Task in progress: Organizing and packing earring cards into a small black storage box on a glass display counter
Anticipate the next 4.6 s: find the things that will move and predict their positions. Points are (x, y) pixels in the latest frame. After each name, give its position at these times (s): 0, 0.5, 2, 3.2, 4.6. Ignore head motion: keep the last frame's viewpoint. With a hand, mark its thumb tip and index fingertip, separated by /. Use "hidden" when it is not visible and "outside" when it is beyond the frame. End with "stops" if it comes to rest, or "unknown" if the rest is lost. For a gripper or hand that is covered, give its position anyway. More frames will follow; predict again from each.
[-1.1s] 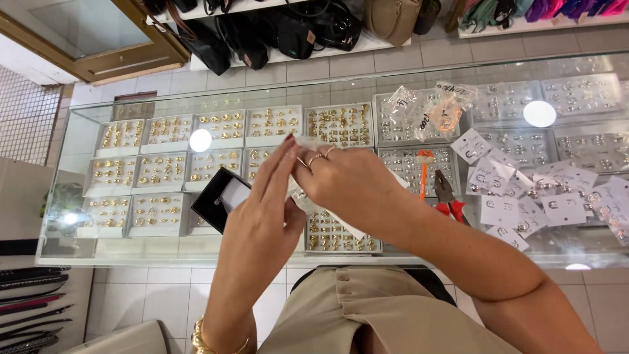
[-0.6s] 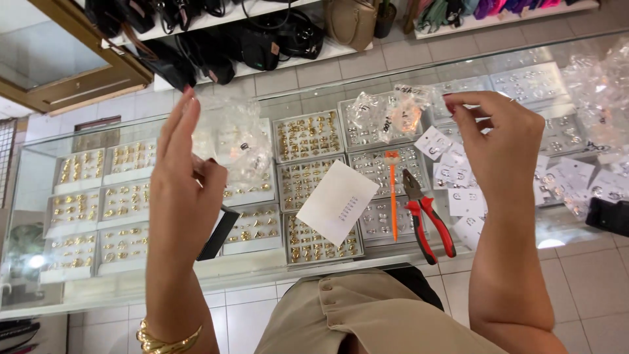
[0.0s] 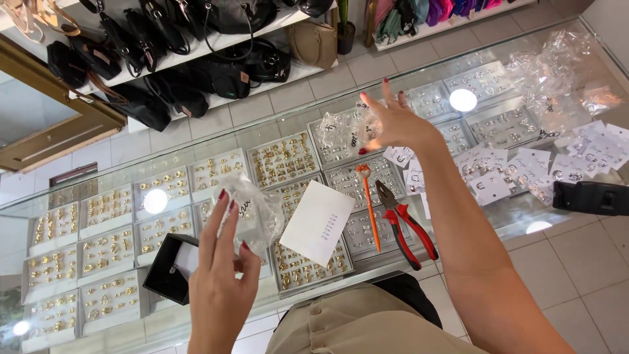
clear plastic bag: (246, 211) (261, 217) (248, 208) (210, 201) (174, 284)
bunch of small clear plastic wrappers: (349, 130) (342, 124) (298, 214) (212, 214) (179, 283)
left hand: (242, 247)/(237, 209) (252, 259)/(254, 223) (308, 244)/(318, 211) (188, 202)/(186, 138) (187, 305)/(190, 302)
right hand: (373, 149)/(363, 94) (313, 137)/(322, 112) (323, 203)/(322, 200) (231, 198)/(214, 145) (198, 270)/(181, 261)

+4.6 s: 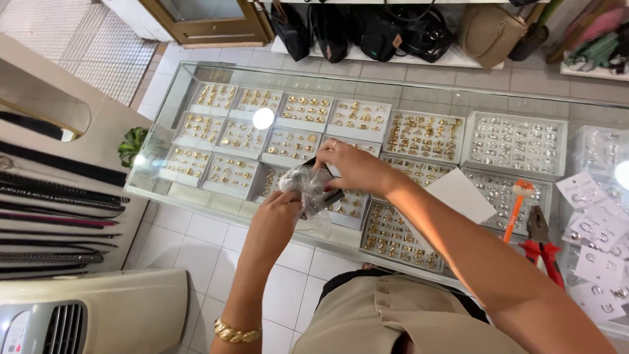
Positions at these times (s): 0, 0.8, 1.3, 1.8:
clear plastic bag: (307, 189) (313, 173) stops
bunch of small clear plastic wrappers: (309, 191) (312, 176) stops
right hand: (328, 189)/(320, 174) (528, 294)/(531, 276) outside outside

